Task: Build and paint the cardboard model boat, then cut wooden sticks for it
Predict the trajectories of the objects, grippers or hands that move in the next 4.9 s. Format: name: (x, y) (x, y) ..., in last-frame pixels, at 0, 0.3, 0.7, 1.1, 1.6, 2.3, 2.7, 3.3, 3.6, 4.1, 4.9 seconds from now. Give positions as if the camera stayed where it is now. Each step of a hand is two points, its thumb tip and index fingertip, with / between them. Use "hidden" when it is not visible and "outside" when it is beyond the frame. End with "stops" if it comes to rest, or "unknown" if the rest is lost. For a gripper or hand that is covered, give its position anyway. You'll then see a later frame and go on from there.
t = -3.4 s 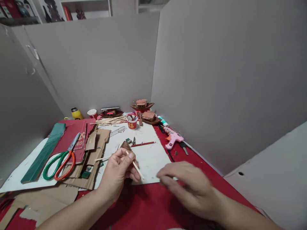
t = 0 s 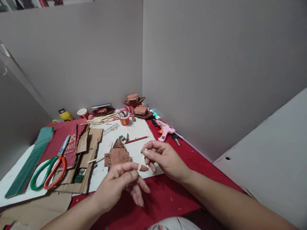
short pale wooden stick: (141, 162) (138, 157) (138, 159) (140, 163) (136, 154) (140, 159) (140, 160) (140, 162) (143, 167) (145, 162) (128, 172)
left hand: (140, 171)/(147, 173) (139, 167)/(143, 165) (138, 170)/(144, 163) (138, 174)/(145, 160) (134, 160)/(138, 165) (140, 169)/(143, 173) (138, 173)/(141, 163) (140, 174)/(141, 165) (143, 175)/(144, 177) (139, 170)/(137, 185) (101, 161)/(100, 165)
right hand: (142, 151)/(143, 154) (143, 149)/(143, 154) (138, 167)/(140, 173) (142, 172)/(146, 176) (178, 147)/(166, 141) (142, 158)/(144, 162) (140, 170)/(144, 178) (146, 157)/(148, 163) (142, 157)/(146, 163) (151, 151)/(152, 159) (132, 164)/(133, 170)

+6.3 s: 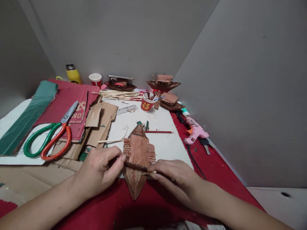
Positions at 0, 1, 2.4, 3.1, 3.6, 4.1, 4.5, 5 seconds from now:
short pale wooden stick: (151, 172) (150, 171) hidden (173, 158) stops
long pale wooden stick: (111, 141) (111, 141) (116, 123) (160, 188) (164, 192) (158, 201) (166, 177) (167, 195)
left hand: (122, 157)/(119, 166) (120, 153)/(115, 162) (111, 137)/(110, 137) (164, 197)/(164, 213) (160, 184)/(158, 214) (156, 190)/(152, 194) (150, 172)/(149, 174) (170, 198)/(163, 191)
right hand: (155, 176)/(146, 175) (154, 176)/(148, 174) (169, 151)/(172, 157) (204, 218)/outside (207, 221)/outside outside (257, 209)/(188, 174) (207, 205)/(178, 197)

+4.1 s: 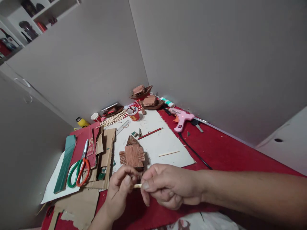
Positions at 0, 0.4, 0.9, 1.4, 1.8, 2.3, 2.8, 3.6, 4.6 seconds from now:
long pale wooden stick: (137, 186) (136, 169) (142, 181) (152, 196) (154, 197) (148, 184) (147, 164) (141, 162) (151, 157)
thin wooden splinter: hidden hidden hidden hidden hidden (142, 229) (125, 199) (109, 154) (109, 154)
left hand: (130, 178)/(136, 184) (127, 169)/(129, 170) (140, 181)/(138, 178) (145, 214)/(145, 208) (145, 218)/(149, 220) (133, 217)/(135, 219) (113, 180)/(113, 178) (118, 159)/(120, 154) (141, 164)/(144, 176)
right hand: (145, 190)/(150, 202) (144, 165)/(138, 161) (140, 174)/(141, 177) (146, 200)/(151, 211) (149, 205)/(155, 213) (144, 168)/(150, 175) (148, 154)/(148, 159) (144, 152)/(144, 155) (149, 160)/(141, 161)

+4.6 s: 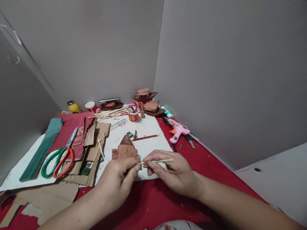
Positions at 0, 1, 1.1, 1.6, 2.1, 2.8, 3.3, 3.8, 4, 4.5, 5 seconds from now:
long pale wooden stick: (154, 162) (167, 154) (166, 155) (118, 159) (133, 166) (140, 171) (147, 165) (141, 161) (145, 164) (148, 155) (148, 165)
left hand: (141, 166)/(140, 179) (163, 170)/(166, 181) (163, 172)/(167, 183) (128, 155)/(134, 157) (137, 155)/(141, 150) (146, 163)/(147, 165) (145, 168)/(147, 172) (139, 166)/(146, 165) (143, 170)/(150, 168) (132, 160)/(136, 173) (145, 166)/(145, 170)
right hand: (151, 164)/(143, 164) (166, 150)/(163, 162) (168, 153)/(161, 162) (162, 140)/(160, 148) (150, 140)/(144, 139) (149, 157)/(146, 160) (150, 160)/(152, 165) (152, 155)/(155, 171) (149, 164)/(156, 175) (162, 143)/(169, 157) (149, 161)/(157, 173)

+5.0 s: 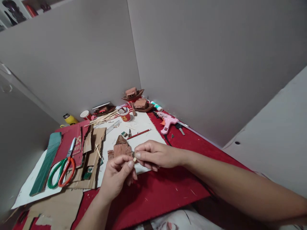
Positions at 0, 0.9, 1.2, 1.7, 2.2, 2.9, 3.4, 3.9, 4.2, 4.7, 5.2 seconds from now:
long pale wooden stick: (135, 160) (134, 157) (132, 156) (131, 155) (134, 160) (131, 150) (138, 143) (117, 164) (119, 161) (118, 158) (116, 161)
left hand: (132, 161)/(135, 164) (132, 165)/(136, 159) (130, 163)/(132, 156) (128, 159)/(132, 158) (134, 161)/(132, 167) (126, 157)/(126, 157) (125, 160)/(128, 159) (124, 162)/(125, 161) (121, 158)/(124, 163) (117, 154)/(119, 161) (121, 160)/(124, 159)
right hand: (134, 156)/(143, 165) (138, 159)/(145, 162) (138, 160)/(143, 166) (132, 149)/(141, 160) (134, 161)/(149, 163) (134, 141)/(142, 153) (144, 128)/(146, 139) (132, 150)/(137, 166) (131, 159)/(138, 172) (131, 164)/(139, 176) (132, 157)/(137, 167)

